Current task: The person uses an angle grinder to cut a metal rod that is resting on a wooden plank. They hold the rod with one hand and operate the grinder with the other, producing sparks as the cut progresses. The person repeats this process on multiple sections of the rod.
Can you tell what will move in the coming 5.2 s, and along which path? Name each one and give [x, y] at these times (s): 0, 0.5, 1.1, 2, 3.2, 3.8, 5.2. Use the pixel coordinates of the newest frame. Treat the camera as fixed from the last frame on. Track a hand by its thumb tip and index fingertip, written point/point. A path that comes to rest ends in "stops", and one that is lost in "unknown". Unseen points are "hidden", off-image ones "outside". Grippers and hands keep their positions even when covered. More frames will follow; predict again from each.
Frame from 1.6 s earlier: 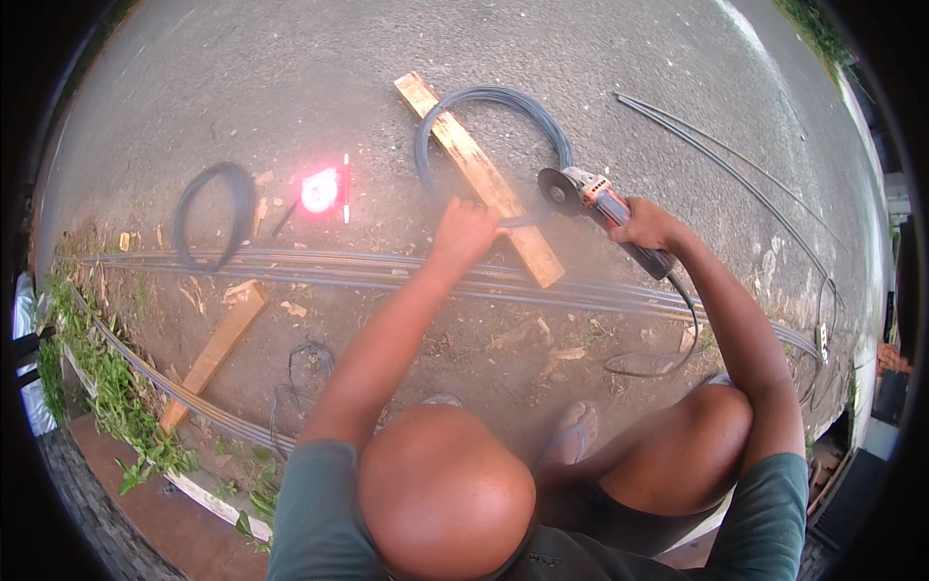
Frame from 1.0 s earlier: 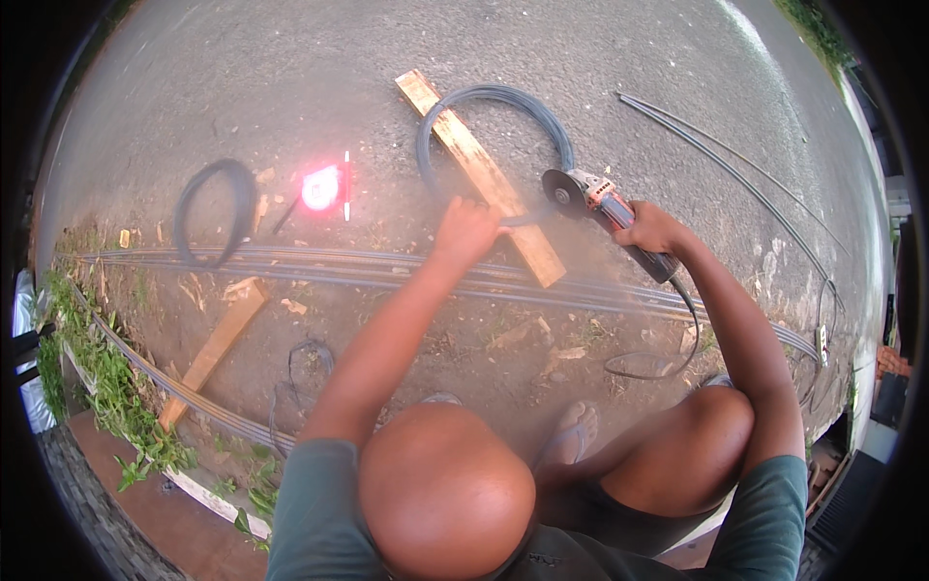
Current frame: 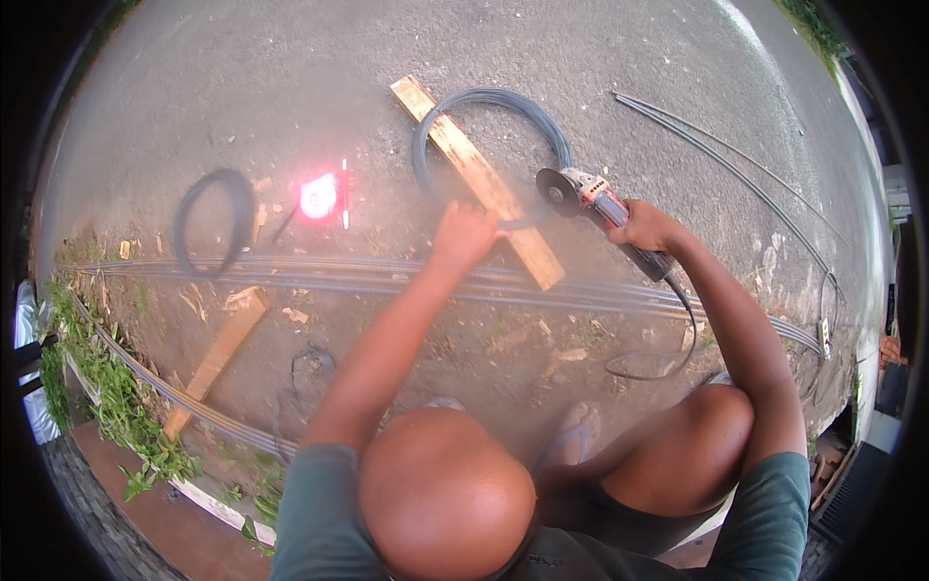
angle grinder: [597, 203] [604, 210] [599, 205] [602, 209] [603, 209] [601, 208] [781, 190]
large coil of steel wire: [491, 158] [493, 159] [491, 158] [491, 158] [493, 158] [494, 156] [558, 247]
left hand: [508, 234]/[484, 226] [509, 234]/[485, 226] [507, 234]/[485, 226] [507, 234]/[485, 226] [508, 234]/[486, 226] [505, 235]/[484, 226] [483, 212]/[495, 244]
right hand: [613, 238]/[620, 220] [616, 242]/[622, 222] [614, 242]/[620, 221] [615, 243]/[622, 222] [616, 244]/[623, 223] [612, 240]/[620, 224] [774, 212]/[769, 212]

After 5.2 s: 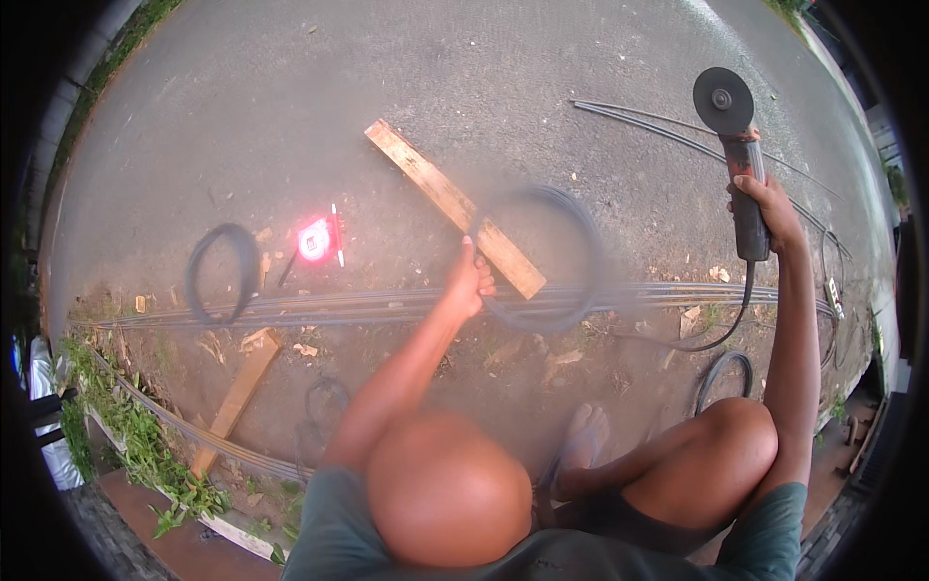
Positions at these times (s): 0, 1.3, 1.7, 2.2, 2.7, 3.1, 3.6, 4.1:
angle grinder: [739, 153] [555, 185] [553, 184] [552, 182] [552, 182] [552, 183] [563, 172] [579, 167]
right hand: [735, 176]/[734, 178] [571, 214]/[576, 194] [569, 213]/[575, 193] [566, 212]/[574, 190] [566, 212]/[575, 191] [566, 212]/[575, 192] [574, 205]/[579, 189] [588, 195]/[593, 185]

